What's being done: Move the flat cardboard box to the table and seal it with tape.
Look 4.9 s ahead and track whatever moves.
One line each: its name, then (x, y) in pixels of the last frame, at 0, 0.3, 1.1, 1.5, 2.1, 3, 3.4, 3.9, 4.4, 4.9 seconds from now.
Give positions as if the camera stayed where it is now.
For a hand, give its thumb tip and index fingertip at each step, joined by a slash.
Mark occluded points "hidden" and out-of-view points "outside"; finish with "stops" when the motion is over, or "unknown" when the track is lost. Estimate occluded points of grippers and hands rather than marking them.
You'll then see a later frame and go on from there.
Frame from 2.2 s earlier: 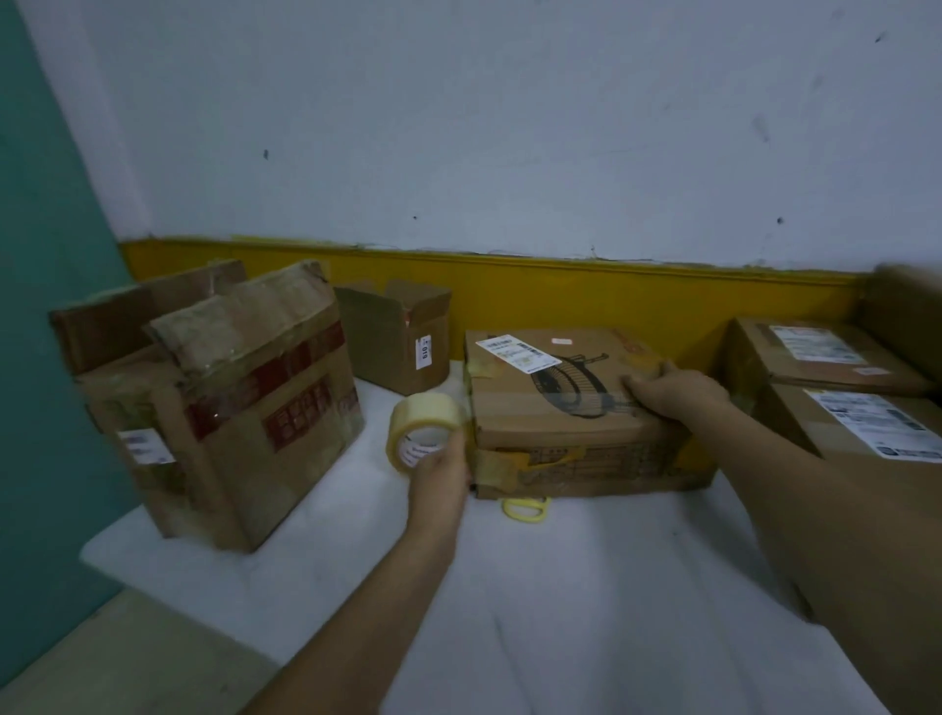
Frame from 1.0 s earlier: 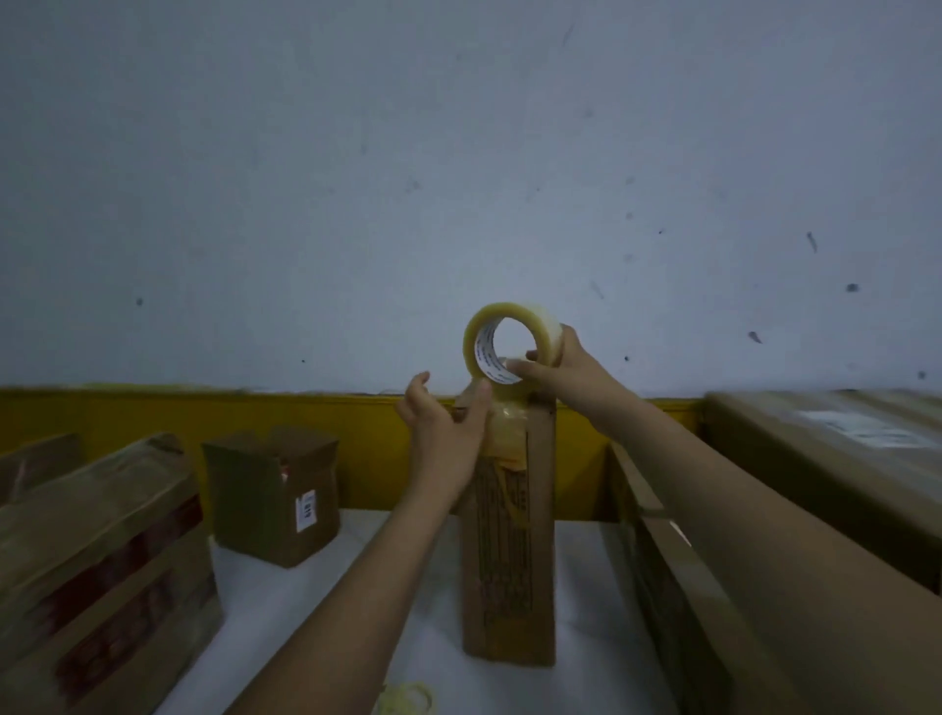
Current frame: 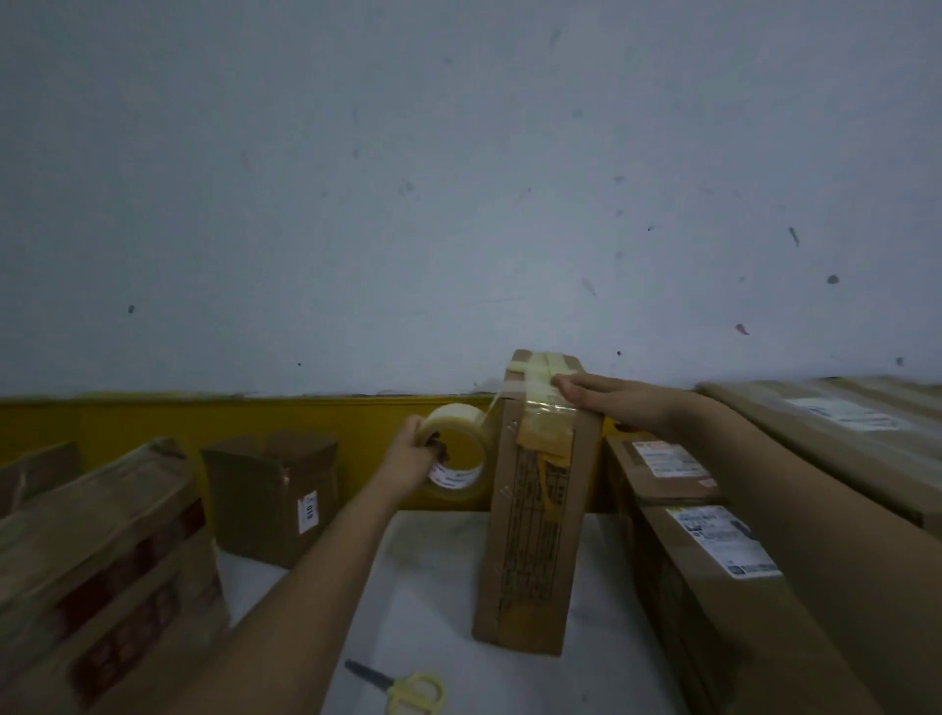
flat cardboard box with grill drawing: (536, 501) (577, 506) (533, 513) (521, 519) (520, 515) (519, 528) (530, 539) stops
roll of clear packing tape: (456, 451) (518, 438) (426, 511) (402, 512) (369, 560) (361, 528) (399, 511) (406, 491) (421, 483) (423, 484)
left hand: (433, 450)/(434, 440) (496, 444)/(498, 415) (395, 500)/(404, 452) (369, 496)/(401, 452) (357, 533)/(408, 481) (344, 527)/(338, 514) (378, 511)/(384, 509) (389, 486)/(390, 499) (406, 477)/(400, 497) (460, 541)/(422, 508)
right hand: (558, 377)/(555, 373) (559, 384)/(588, 403) (585, 424)/(592, 442) (582, 437)/(588, 457) (582, 440)/(587, 457) (589, 478)/(602, 478) (478, 526)/(492, 504) (478, 525)/(490, 502) (422, 492)/(444, 454) (412, 460)/(420, 442)

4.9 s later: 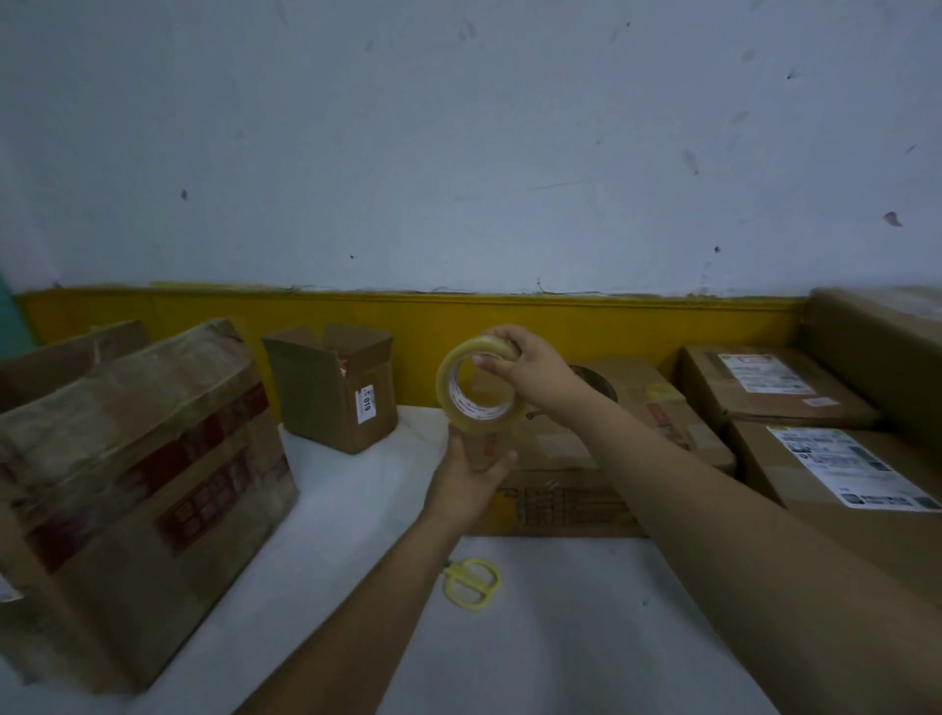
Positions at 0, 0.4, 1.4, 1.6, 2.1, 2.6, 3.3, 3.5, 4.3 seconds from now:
roll of clear packing tape: (481, 383) (490, 387) (458, 387) (455, 390) (462, 403) (412, 465) (419, 477) (418, 482) (326, 532)
yellow-handled scissors: (461, 576) (461, 576) (461, 576) (461, 576) (461, 576) (461, 576) (449, 579) (484, 564) (449, 433)
left hand: (519, 443)/(478, 408) (489, 437)/(483, 433) (497, 418)/(503, 451) (493, 426)/(503, 450) (453, 410)/(462, 415) (402, 462)/(398, 451) (420, 455)/(406, 433) (424, 448)/(406, 440) (372, 489)/(340, 502)
right hand: (469, 356)/(478, 339) (502, 365)/(487, 335) (467, 359)/(474, 353) (457, 361)/(469, 345) (458, 408)/(474, 375) (452, 491)/(452, 409) (464, 574)/(480, 575) (511, 560)/(530, 560) (448, 435)/(453, 459)

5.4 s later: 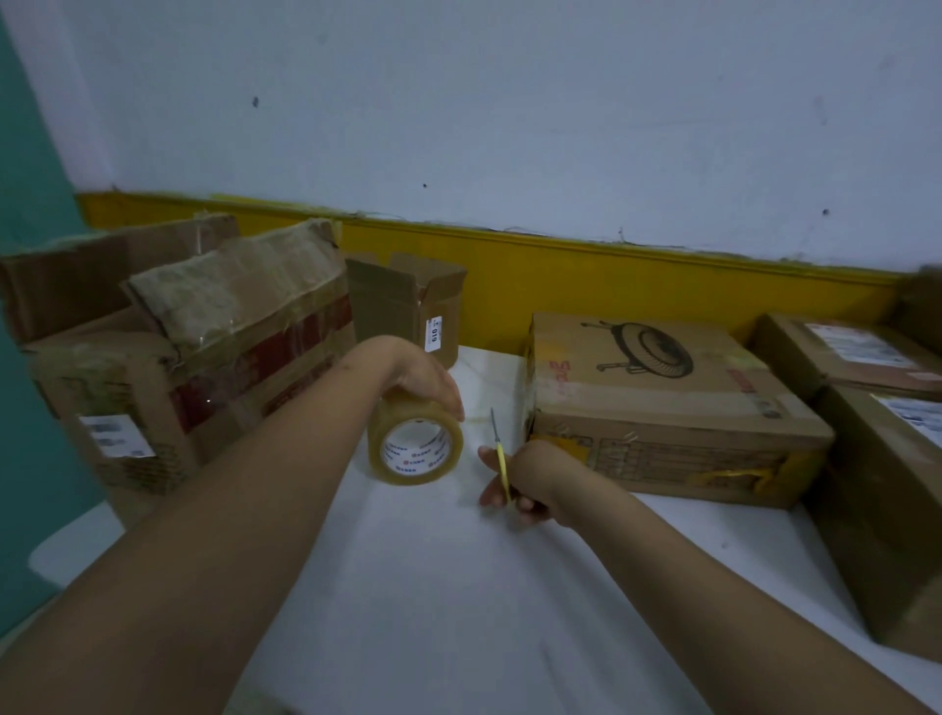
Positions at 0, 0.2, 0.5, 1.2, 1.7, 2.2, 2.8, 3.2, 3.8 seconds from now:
roll of clear packing tape: (415, 441) (410, 443) (403, 444) (405, 443) (405, 447) (368, 493) outside outside outside
yellow-handled scissors: (502, 460) (507, 473) (491, 460) (518, 494) stops
left hand: (462, 415)/(460, 421) (456, 416)/(454, 424) (449, 406)/(448, 415) (449, 397)/(446, 409) (448, 395)/(447, 405) (393, 393)/(380, 384) (299, 641)/(220, 572) (334, 591)/(303, 519) (425, 475)/(429, 443)
right hand: (485, 450)/(487, 495) (496, 468)/(490, 497) (496, 501)/(508, 498) (501, 450)/(521, 418) (466, 405)/(478, 409) (415, 375)/(411, 408) (307, 600)/(334, 636) (334, 586)/(363, 553) (493, 531)/(498, 490)

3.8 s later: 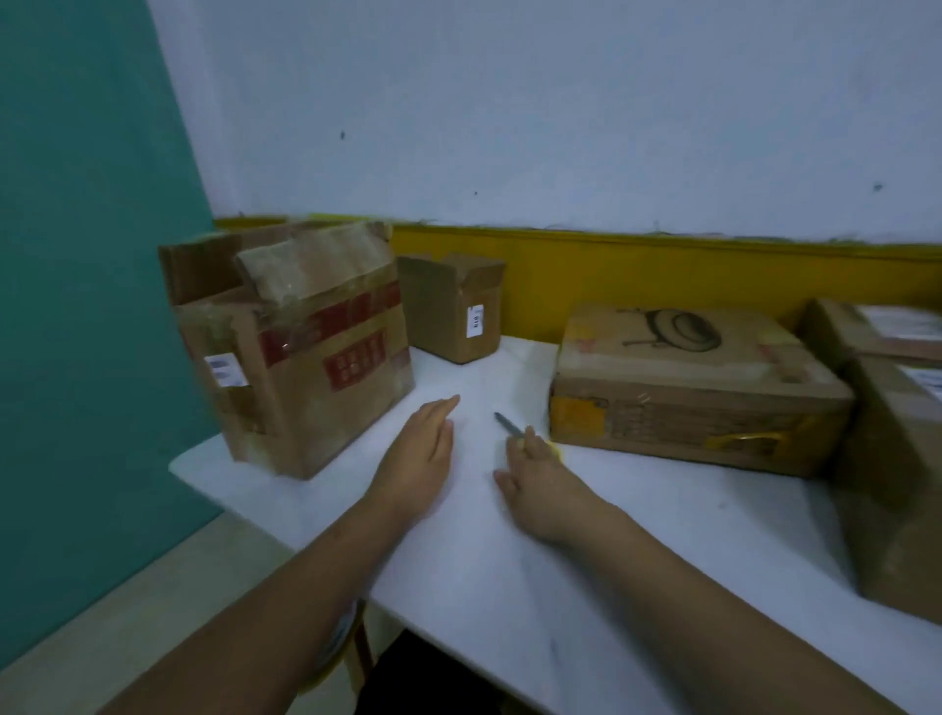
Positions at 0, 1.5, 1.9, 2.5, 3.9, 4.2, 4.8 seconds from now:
flat cardboard box with grill drawing: (695, 386) (689, 330) (685, 302) (688, 293) (666, 263) (704, 321) (717, 347)
left hand: (446, 418)/(454, 396) (557, 352)/(580, 362) (670, 234)/(673, 268) (697, 297)/(673, 290) (600, 231)/(569, 238) (620, 287)/(616, 307) (670, 385)/(655, 335)
right hand: (503, 469)/(514, 442) (822, 253)/(804, 212) (753, 224)/(775, 244) (672, 293)/(714, 261) (746, 322)/(754, 345) (689, 337)/(707, 323) (752, 404)/(775, 387)

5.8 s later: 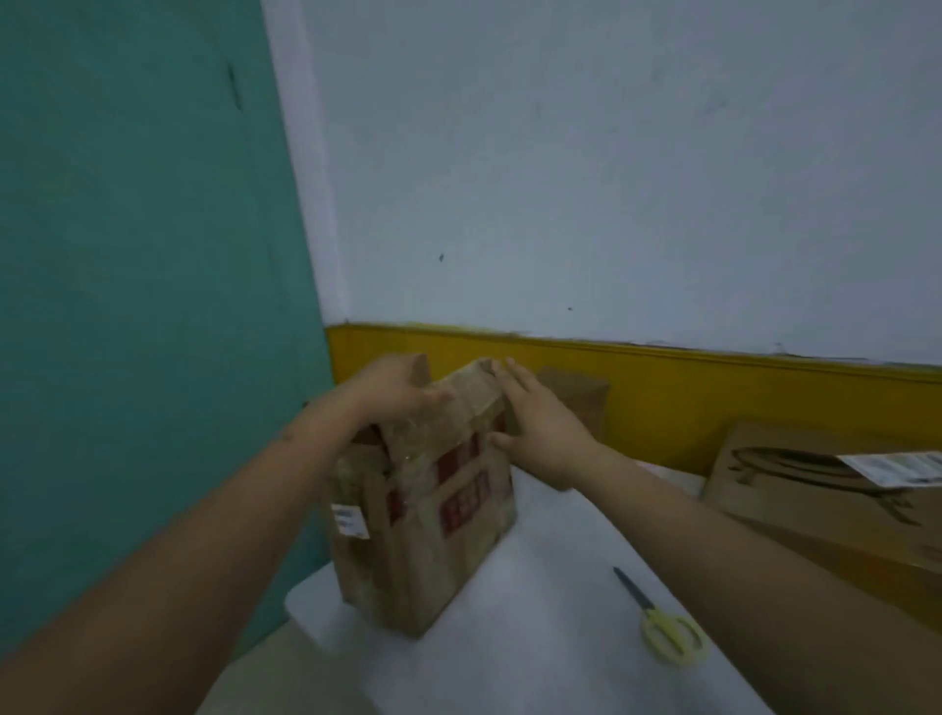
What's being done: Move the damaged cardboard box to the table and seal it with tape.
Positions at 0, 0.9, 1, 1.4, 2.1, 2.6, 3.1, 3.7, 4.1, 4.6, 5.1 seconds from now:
damaged cardboard box with red stripe: (422, 494) (469, 559) (470, 551) (465, 543) (449, 521) (431, 541) (459, 518) (479, 540) (474, 524) (472, 536) (472, 536)
left hand: (458, 395)/(427, 394) (433, 404)/(421, 383) (433, 405)/(392, 351) (446, 443)/(417, 396) (404, 398)/(401, 395) (459, 383)/(462, 420) (446, 398)/(419, 378) (502, 523)/(481, 481) (496, 506)/(476, 462) outside/(390, 707) outside
right hand: (486, 434)/(495, 359) (590, 454)/(586, 459) (590, 451)/(572, 456) (586, 443)/(555, 429) (495, 378)/(496, 383) (544, 427)/(514, 426) (562, 404)/(526, 402) (560, 543)/(544, 462) (555, 504)/(542, 452) (468, 698)/(453, 684) (446, 706)/(433, 677)

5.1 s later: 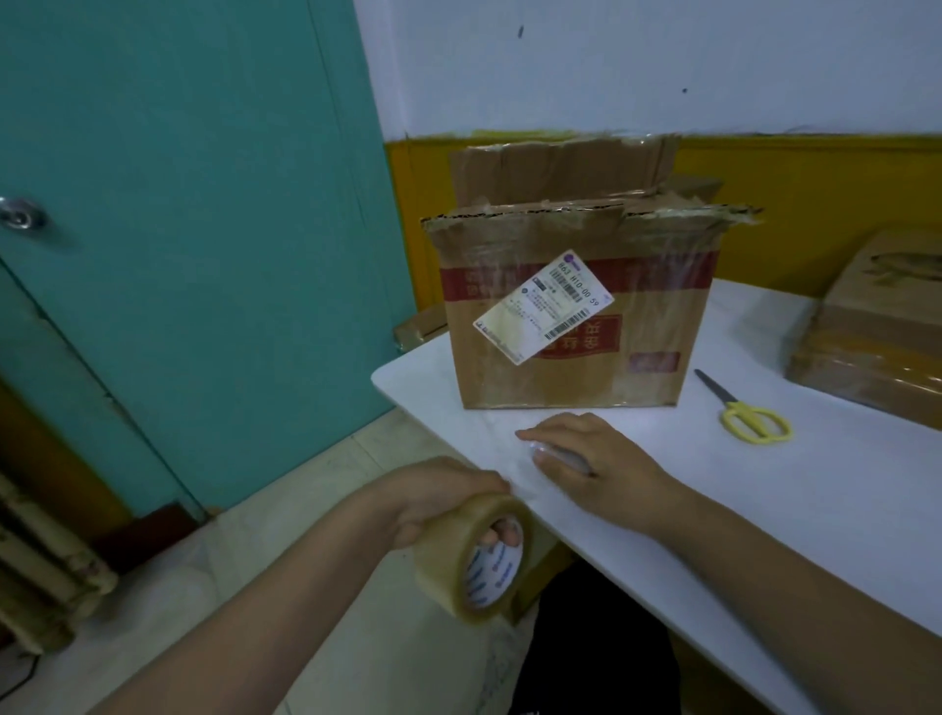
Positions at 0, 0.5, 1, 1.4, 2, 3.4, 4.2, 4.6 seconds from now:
roll of clear packing tape: (477, 554) (474, 515) (514, 447) (620, 415) (742, 340) (645, 316) (630, 330) (645, 326)
left hand: (517, 490)/(513, 515) (529, 441)/(506, 462) (563, 386)/(574, 387) (650, 346)/(660, 340) (648, 124)/(622, 128) (603, 213)/(591, 262) (629, 237)/(619, 256) (666, 244)/(632, 272)
right hand: (529, 449)/(514, 432) (524, 453)/(513, 453) (585, 387)/(586, 388) (696, 309)/(716, 299) (679, 162)/(639, 170) (606, 187)/(611, 202) (612, 226)/(601, 232) (635, 186)/(625, 228)

